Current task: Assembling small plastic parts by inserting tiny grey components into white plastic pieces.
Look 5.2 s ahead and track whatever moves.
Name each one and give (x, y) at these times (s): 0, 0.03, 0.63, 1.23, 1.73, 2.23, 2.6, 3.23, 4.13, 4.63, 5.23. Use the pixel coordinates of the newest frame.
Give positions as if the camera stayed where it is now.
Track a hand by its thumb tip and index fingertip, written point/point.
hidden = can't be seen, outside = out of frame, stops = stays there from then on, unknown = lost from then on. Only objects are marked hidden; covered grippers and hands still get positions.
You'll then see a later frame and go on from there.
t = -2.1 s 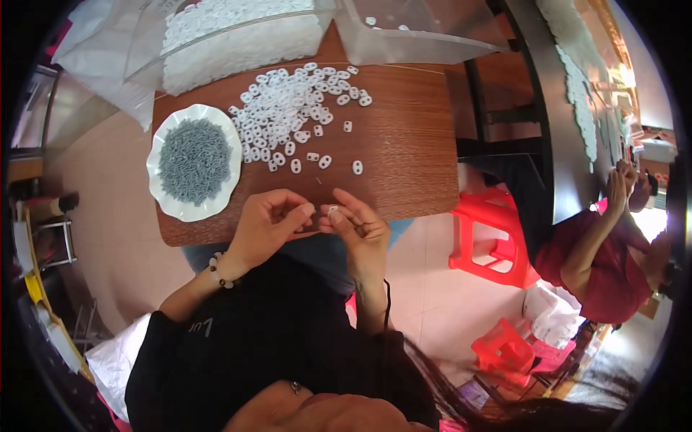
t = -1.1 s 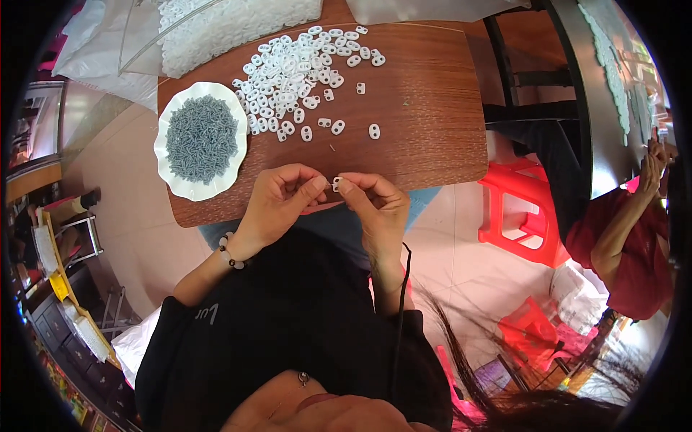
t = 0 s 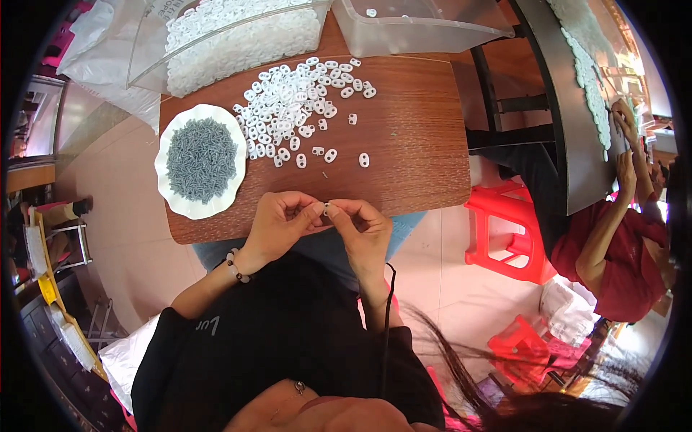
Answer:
small white plastic insert: (327, 210) (326, 209) (328, 208) (324, 208) (355, 204) (372, 212) (372, 207) (359, 211) (354, 210) (351, 213) (348, 217)
tiny grey spring: (323, 208) (323, 208) (322, 207) (321, 207) (347, 202) (366, 209) (365, 204) (352, 208) (347, 209) (344, 210) (342, 215)
white oval two-hole plastic shell: (330, 156) (330, 156) (330, 156) (330, 156) (330, 156) (332, 152) (333, 157) (338, 188) (341, 216) (333, 209) (334, 212)
left hand: (320, 206)/(322, 209) (321, 205)/(323, 209) (312, 201)/(322, 212) (317, 203)/(323, 210) (310, 187)/(312, 177) (334, 158)/(329, 147) (330, 153)/(333, 153) (337, 187)/(342, 184) (339, 215)/(346, 208) (324, 207)/(335, 201) (326, 208)/(336, 201)
right hand: (334, 208)/(333, 203) (335, 208)/(333, 203) (334, 208)/(334, 202) (331, 208)/(330, 203) (360, 205)/(360, 200) (379, 213)/(379, 207) (378, 208)/(377, 202) (369, 210)/(363, 204) (364, 208)/(358, 204) (357, 213)/(357, 208) (356, 217)/(355, 211)

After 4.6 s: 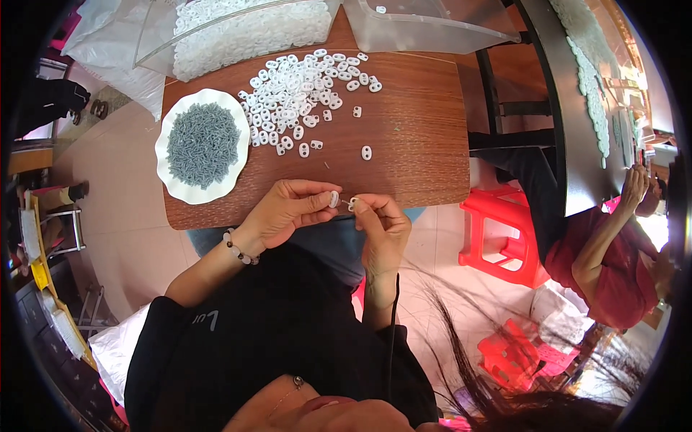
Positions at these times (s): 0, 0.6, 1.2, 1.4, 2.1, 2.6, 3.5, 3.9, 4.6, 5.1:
small white plastic insert: (353, 204) (349, 207) (341, 204) (342, 205) (345, 221) (345, 233) (347, 218) (348, 211) (405, 7) hidden
white oval two-hole plastic shell: (334, 199) (336, 202) (334, 202) (334, 204) (338, 219) (338, 231) (338, 245) (342, 210) (402, 6) hidden
left hand: (326, 196)/(336, 191) (327, 198)/(337, 192) (328, 200)/(336, 192) (327, 202)/(334, 198) (331, 215)/(337, 218) (335, 229)/(339, 231) (334, 248)/(336, 256) (339, 205)/(344, 214) (396, 2)/(374, 5) (315, 149)/(318, 132)
right hand: (358, 204)/(358, 200) (357, 207)/(357, 202) (346, 205)/(348, 199) (346, 209)/(345, 201) (347, 230)/(329, 195) (351, 239)/(326, 215) (339, 255)/(323, 237) (361, 218)/(334, 189) (396, 197)/(368, 182) (360, 169)/(359, 160)

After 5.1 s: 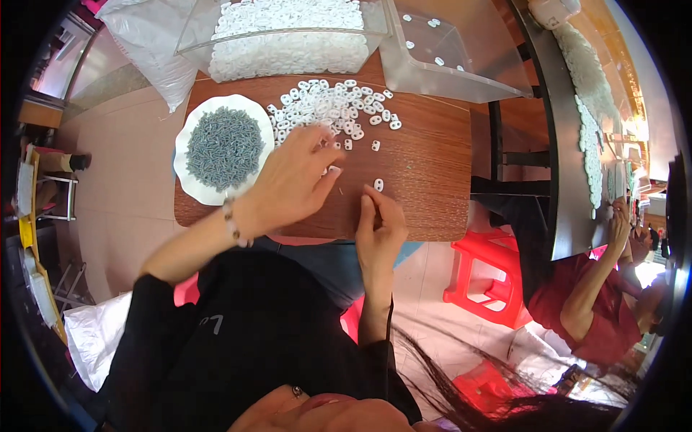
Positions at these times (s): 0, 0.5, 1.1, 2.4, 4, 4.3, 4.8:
small white plastic insert: (334, 170) (347, 188) (362, 209) (348, 210) (351, 203) (345, 204) (343, 204)
tiny grey spring: (341, 191) hidden hidden (342, 211) (343, 203) stops
left hand: (333, 173)/(339, 158) (257, 169)/(255, 156) (335, 195)/(340, 186) (338, 210)/(355, 183) (329, 196)/(334, 202) (334, 202)/(334, 209) (336, 199)/(336, 205)
right hand: (371, 198)/(370, 189) (338, 170)/(340, 164) (366, 211)/(367, 205) (353, 212)/(352, 205) (356, 205)/(357, 198) (350, 207)/(351, 199) (348, 207)/(349, 200)

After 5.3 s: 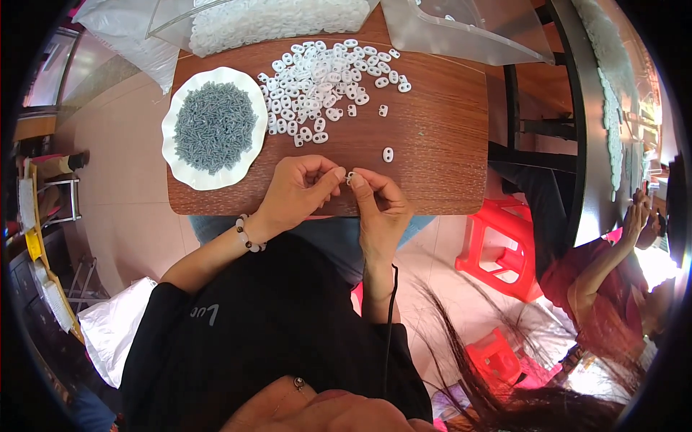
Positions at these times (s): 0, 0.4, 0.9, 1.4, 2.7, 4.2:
small white plastic insert: (350, 178) (357, 178) (370, 181) (369, 188) (366, 187) (372, 187)
tiny grey spring: (345, 177) (348, 178) (363, 180) (360, 188) (358, 187) (365, 187)
left hand: (342, 174)/(343, 180) (337, 178)/(338, 185) (208, 141)/(204, 126) (217, 130)/(212, 124) (297, 143)/(299, 135) (335, 175)/(340, 171)
right hand: (356, 180)/(357, 173) (364, 180)/(366, 172) (376, 182)/(379, 174) (375, 190)/(377, 182) (371, 190)/(374, 181) (377, 191)/(379, 182)

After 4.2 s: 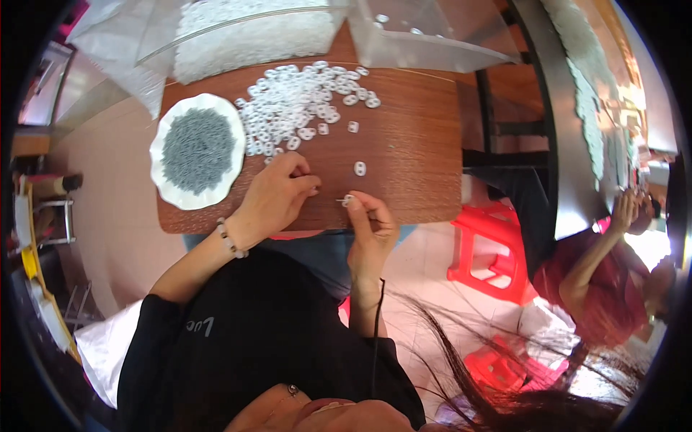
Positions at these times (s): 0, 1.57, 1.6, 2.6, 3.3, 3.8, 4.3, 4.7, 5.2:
small white plastic insert: (347, 200) (351, 203) (349, 202) (333, 202) (328, 207) (329, 208) hidden hidden hidden
tiny grey spring: (339, 200) (343, 201) (342, 201) (326, 202) (324, 206) hidden hidden hidden hidden
white oval two-hole plastic shell: hidden (324, 195) (324, 197) (317, 201) (318, 205) (314, 208) (310, 193) (304, 179) (303, 180)
left hand: (311, 190)/(316, 186) (319, 191)/(326, 186) (317, 192)/(326, 188) (311, 201)/(320, 193) (314, 205)/(322, 197) (308, 203)/(318, 203) (303, 187)/(314, 189) (299, 176)/(308, 175) (301, 172)/(307, 174)
right hand: (351, 203)/(353, 194) (358, 203)/(358, 198) (356, 203)/(355, 198) (338, 205)/(340, 198) (334, 208)/(335, 201) (334, 207)/(336, 198) (324, 201)/(324, 195) (317, 187)/(320, 178) (315, 184)/(319, 178)

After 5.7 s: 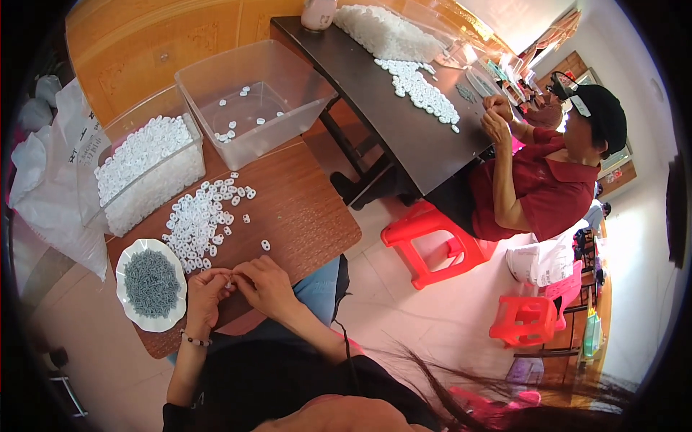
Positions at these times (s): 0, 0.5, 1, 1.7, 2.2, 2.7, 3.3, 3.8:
left hand: (226, 274)/(229, 272) (225, 278)/(226, 273) (231, 285)/(230, 274) (228, 281)/(232, 282) (228, 282)/(232, 285) (234, 282)/(238, 283) stops

